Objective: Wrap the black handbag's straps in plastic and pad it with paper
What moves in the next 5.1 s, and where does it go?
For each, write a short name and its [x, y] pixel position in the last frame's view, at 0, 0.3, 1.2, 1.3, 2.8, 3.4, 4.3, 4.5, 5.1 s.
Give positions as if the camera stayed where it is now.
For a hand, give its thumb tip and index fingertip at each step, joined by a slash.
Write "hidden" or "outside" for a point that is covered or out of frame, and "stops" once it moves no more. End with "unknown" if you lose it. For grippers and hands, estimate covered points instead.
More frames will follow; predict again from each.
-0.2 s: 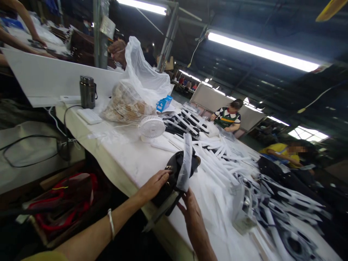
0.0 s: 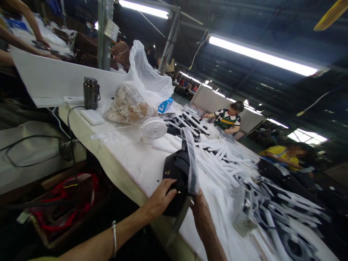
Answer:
black handbag: [178, 181] [184, 187] [170, 198] [170, 198] [169, 207] [169, 209] [166, 196] [167, 197] [166, 203]
left hand: [175, 192]/[178, 182] [174, 197]/[180, 190] [159, 176]/[161, 172] [158, 178]/[160, 172] [177, 174]/[175, 185] [176, 179]/[172, 189] [176, 180]/[171, 190] [175, 180]/[171, 191] [178, 182]/[173, 192]
right hand: [198, 194]/[192, 182] [188, 199]/[207, 191] [196, 190]/[205, 182] [196, 184]/[203, 176] [179, 180]/[176, 178] [177, 191]/[171, 189] [175, 188]/[172, 194] [176, 188]/[172, 193] [177, 186]/[174, 191]

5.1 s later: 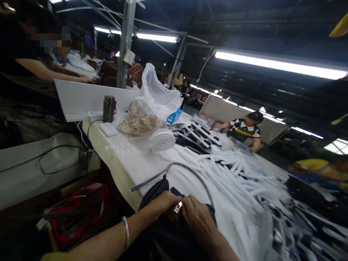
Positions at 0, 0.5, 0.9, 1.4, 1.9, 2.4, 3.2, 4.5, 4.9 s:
black handbag: [175, 221] [175, 225] [177, 228] [176, 226] [174, 228] [173, 229] [180, 232] [177, 232] [177, 231]
left hand: [187, 198]/[182, 209] [186, 193]/[182, 208] [185, 196]/[181, 209] [185, 199]/[180, 212] [181, 201]/[172, 213] [180, 203]/[176, 218] [182, 198]/[179, 217] [181, 202]/[175, 216] [178, 197]/[175, 209]
right hand: [185, 202]/[183, 209] [183, 206]/[182, 210] [191, 208]/[189, 211] [179, 209]/[182, 217] [175, 212]/[175, 220] [178, 210]/[179, 217] outside [185, 182]/[193, 176] [183, 188]/[189, 185]

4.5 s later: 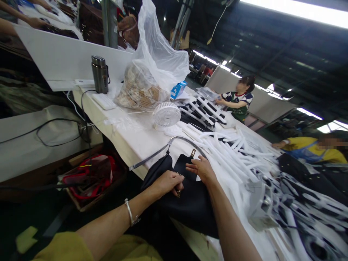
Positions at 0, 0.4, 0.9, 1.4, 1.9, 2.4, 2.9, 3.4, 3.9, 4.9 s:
black handbag: [182, 199] [183, 199] [176, 215] [176, 217] [175, 217] [175, 219] [174, 217] [174, 218] [173, 219] [174, 215]
left hand: [187, 176]/[181, 188] [184, 173]/[180, 182] [187, 179]/[184, 194] [187, 188]/[179, 197] [184, 183]/[180, 192] [178, 191]/[177, 195] [179, 193]/[176, 197] [178, 199]/[174, 202] [175, 200]/[175, 202] [175, 184]/[175, 190]
right hand: [190, 158]/[197, 152] [189, 164]/[194, 161] [191, 187]/[188, 187] [190, 188]/[186, 187] [189, 188]/[187, 186] [188, 189]/[183, 188] stops

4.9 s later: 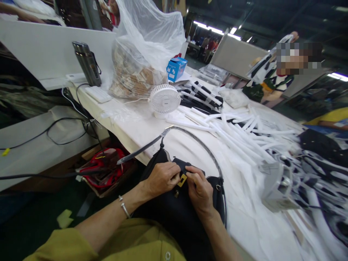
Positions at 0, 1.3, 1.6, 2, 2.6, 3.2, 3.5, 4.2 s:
black handbag: [178, 203] [176, 204] [177, 206] [176, 203] [177, 204] [190, 183] [196, 172] [191, 173]
left hand: [178, 172]/[178, 178] [181, 182]/[176, 189] [181, 180]/[176, 188] [172, 174]/[173, 173] [174, 171]/[174, 178] [178, 198]/[176, 190] [185, 183]/[194, 174] [183, 187]/[190, 181]
right hand: [190, 176]/[185, 177] [188, 179]/[184, 177] [190, 179]/[184, 176] [190, 178]/[186, 176] [191, 176]/[189, 175] [205, 148]/[208, 150] [208, 147]/[211, 145] [198, 170]/[194, 173]

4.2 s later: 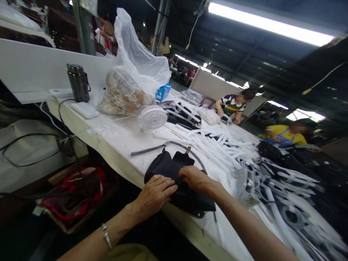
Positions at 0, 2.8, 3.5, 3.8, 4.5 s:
black handbag: [178, 183] hidden [189, 170] [186, 170] [183, 166]
right hand: [184, 179]/[181, 182] outside unknown

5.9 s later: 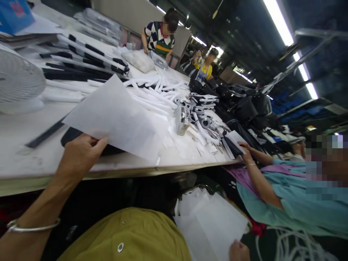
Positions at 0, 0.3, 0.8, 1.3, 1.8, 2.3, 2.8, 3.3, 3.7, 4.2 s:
black handbag: [92, 141] [85, 139] [80, 141] [104, 134] [103, 134] [105, 134] [107, 135] [108, 138] [115, 137] [113, 138]
white padding paper sheet: [117, 118] [124, 123] [121, 124] [124, 109] [112, 121] [113, 123] [115, 125] [114, 128] [121, 127] [118, 129]
white padding paper sheet: [220, 226] [201, 215] hidden hidden hidden hidden hidden hidden hidden hidden
left hand: [103, 140]/[100, 147] [105, 139]/[102, 143] [100, 139]/[101, 134] [107, 147]/[114, 143] [71, 135]/[76, 123] [79, 141]/[91, 139] [80, 146]/[89, 147] [95, 145]/[95, 149] [118, 145]/[119, 137] [118, 149]/[115, 143]

